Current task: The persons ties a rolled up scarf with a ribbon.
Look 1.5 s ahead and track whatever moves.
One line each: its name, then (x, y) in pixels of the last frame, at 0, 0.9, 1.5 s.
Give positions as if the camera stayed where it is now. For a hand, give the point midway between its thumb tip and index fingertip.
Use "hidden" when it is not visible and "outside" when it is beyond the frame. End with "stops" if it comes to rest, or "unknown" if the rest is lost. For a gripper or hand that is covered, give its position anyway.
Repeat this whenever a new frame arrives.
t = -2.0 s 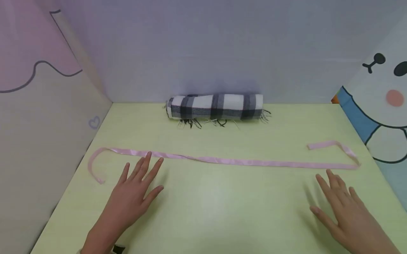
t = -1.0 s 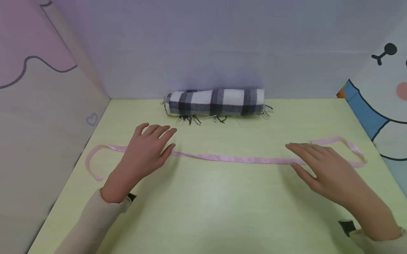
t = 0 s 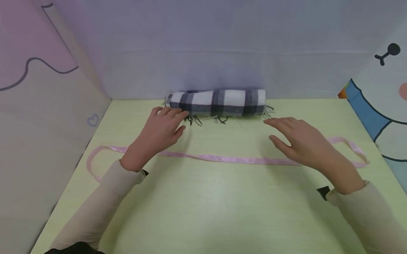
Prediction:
left hand: (184, 121) (199, 108) (214, 101)
right hand: (268, 131) (255, 111) (245, 103)

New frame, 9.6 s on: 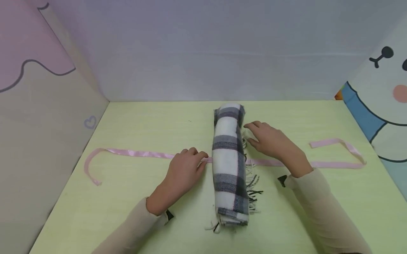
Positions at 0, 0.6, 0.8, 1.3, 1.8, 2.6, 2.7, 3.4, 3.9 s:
pink satin ribbon: (210, 160) (210, 160) (210, 160) (210, 161) (209, 159) (209, 157) (209, 157) (234, 147) (228, 141)
left hand: (205, 161) (205, 157) (204, 159) (205, 159) (202, 157) (204, 155) (205, 155) (215, 153) (223, 153)
right hand: (246, 135) (256, 159) (257, 160) (254, 159) (256, 162) (248, 157) (248, 157) (235, 150) (228, 143)

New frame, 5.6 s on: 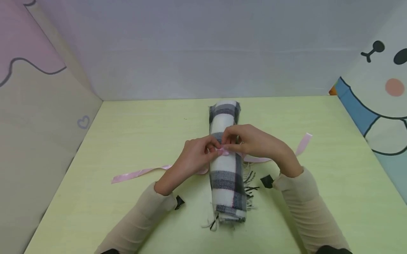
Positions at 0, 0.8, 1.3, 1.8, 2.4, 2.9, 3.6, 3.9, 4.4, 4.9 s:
left hand: (220, 150) (219, 147) (219, 146) (219, 144) (217, 143) (215, 142) (203, 144) (198, 143) (192, 139) (183, 135)
right hand: (223, 148) (226, 153) (228, 147) (226, 148) (228, 148) (234, 146) (248, 146) (252, 149) (265, 148) (273, 145)

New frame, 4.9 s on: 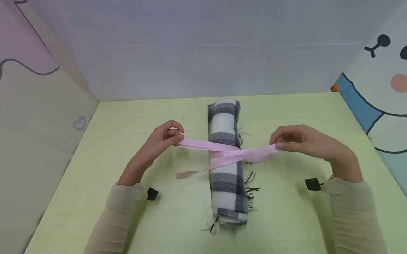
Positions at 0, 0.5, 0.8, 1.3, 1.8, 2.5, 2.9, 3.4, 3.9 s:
left hand: (181, 135) (172, 131) (168, 129) (156, 125) (148, 122) (135, 123) (136, 132) (134, 143) (137, 140)
right hand: (274, 146) (281, 142) (288, 140) (301, 136) (307, 134) (310, 136) (309, 139) (312, 143) (309, 141)

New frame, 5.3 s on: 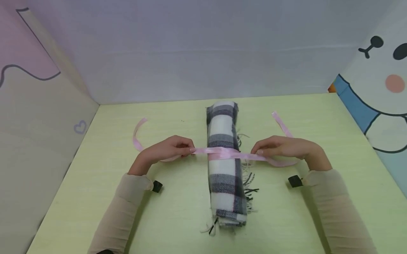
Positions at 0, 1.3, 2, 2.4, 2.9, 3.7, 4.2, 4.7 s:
left hand: (192, 153) (185, 156) (182, 153) (185, 172) (198, 176) (200, 166) (203, 167) (201, 154)
right hand: (255, 156) (262, 154) (260, 151) (263, 167) (250, 180) (249, 169) (252, 162) (254, 156)

